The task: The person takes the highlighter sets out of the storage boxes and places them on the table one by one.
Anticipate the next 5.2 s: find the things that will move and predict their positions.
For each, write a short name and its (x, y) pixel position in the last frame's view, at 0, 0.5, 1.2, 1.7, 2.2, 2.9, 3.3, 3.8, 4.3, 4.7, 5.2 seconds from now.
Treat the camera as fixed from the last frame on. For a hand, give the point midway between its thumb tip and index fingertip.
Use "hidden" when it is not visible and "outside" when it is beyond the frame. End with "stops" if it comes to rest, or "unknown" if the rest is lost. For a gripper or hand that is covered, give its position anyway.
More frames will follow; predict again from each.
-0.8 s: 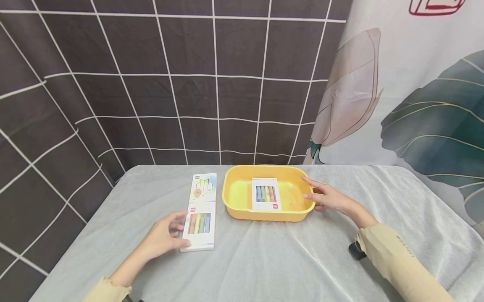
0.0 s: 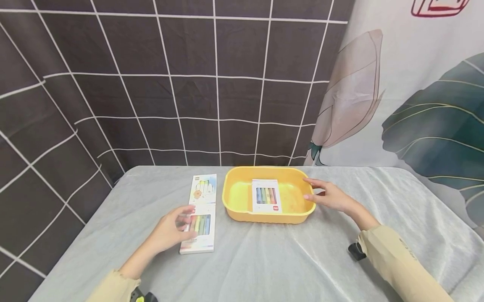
left hand: (198, 221) (204, 214) (216, 197) (224, 191) (231, 190) (236, 190) stops
right hand: (309, 189) (310, 182) (299, 182) (288, 187) (281, 193) (277, 200) stops

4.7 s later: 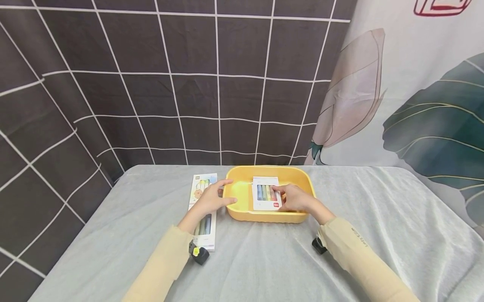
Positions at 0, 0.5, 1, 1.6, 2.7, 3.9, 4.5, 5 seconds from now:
white highlighter box: (267, 193) (267, 193) (266, 191) (266, 190) (271, 186) (285, 182) (294, 181) (303, 179)
right hand: (277, 200) (277, 200) (276, 196) (274, 194) (282, 191) (297, 188) (306, 188) (316, 187)

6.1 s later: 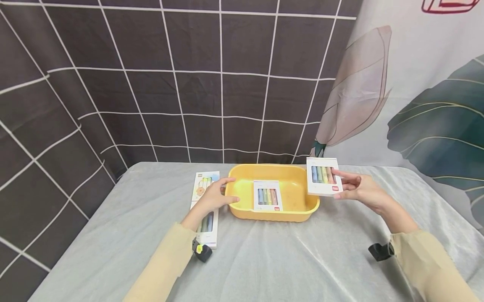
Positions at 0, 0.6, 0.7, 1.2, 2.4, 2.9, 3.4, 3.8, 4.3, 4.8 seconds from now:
white highlighter box: (324, 176) (335, 176) (336, 176) (341, 178) (338, 187) (337, 191) stops
right hand: (336, 183) (346, 183) (348, 183) (355, 184) (350, 193) (350, 197) (351, 198) stops

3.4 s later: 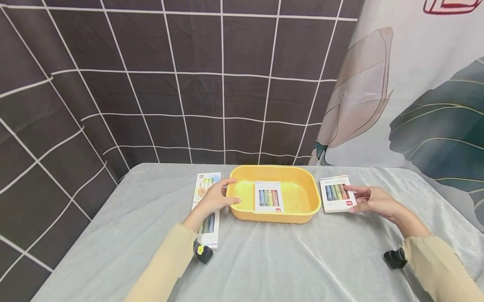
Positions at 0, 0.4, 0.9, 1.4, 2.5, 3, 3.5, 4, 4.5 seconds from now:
right hand: (353, 200) (352, 200) (352, 200) (355, 202) (350, 190) (342, 187) (337, 182) (329, 179) (323, 177)

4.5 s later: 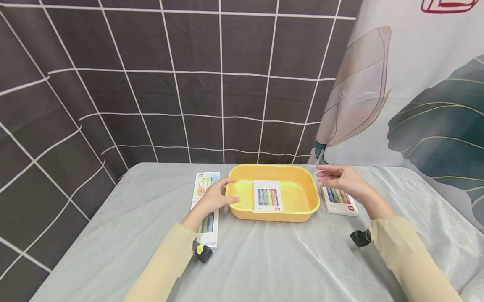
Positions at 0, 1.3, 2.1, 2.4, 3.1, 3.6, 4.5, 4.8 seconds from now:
white highlighter box: (268, 197) (268, 197) (268, 197) (268, 197) (267, 197) (265, 197) (256, 197) (252, 196)
right hand: (322, 176) (296, 183) (287, 191) (284, 195) (279, 200) (278, 200) (270, 200) (267, 200)

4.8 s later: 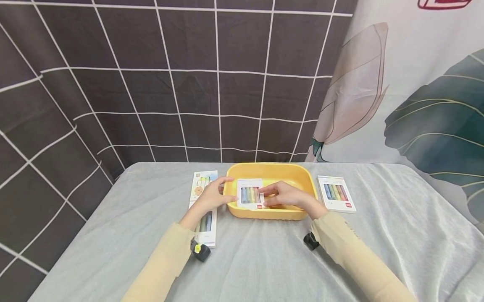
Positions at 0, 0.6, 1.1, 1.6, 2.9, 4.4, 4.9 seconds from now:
white highlighter box: (250, 195) (248, 194) (247, 192) (246, 190) (249, 189) (266, 182) (274, 180)
right hand: (265, 199) (260, 199) (261, 195) (258, 195) (258, 196) (279, 188) (288, 187)

